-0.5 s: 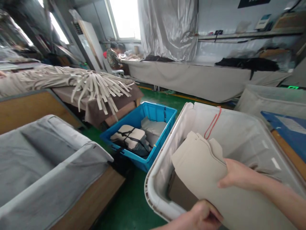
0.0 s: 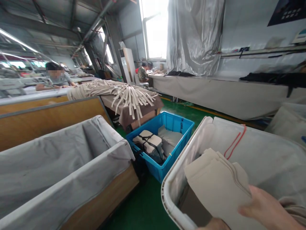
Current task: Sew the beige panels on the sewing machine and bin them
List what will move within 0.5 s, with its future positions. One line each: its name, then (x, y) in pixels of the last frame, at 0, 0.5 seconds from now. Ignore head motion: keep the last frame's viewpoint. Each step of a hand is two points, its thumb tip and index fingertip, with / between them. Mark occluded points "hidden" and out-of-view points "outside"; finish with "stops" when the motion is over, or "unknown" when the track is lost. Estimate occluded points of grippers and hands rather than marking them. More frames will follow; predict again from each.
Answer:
stack of beige panels: (225, 195) (243, 206)
right hand: (244, 207)/(238, 199) (260, 216)/(251, 206)

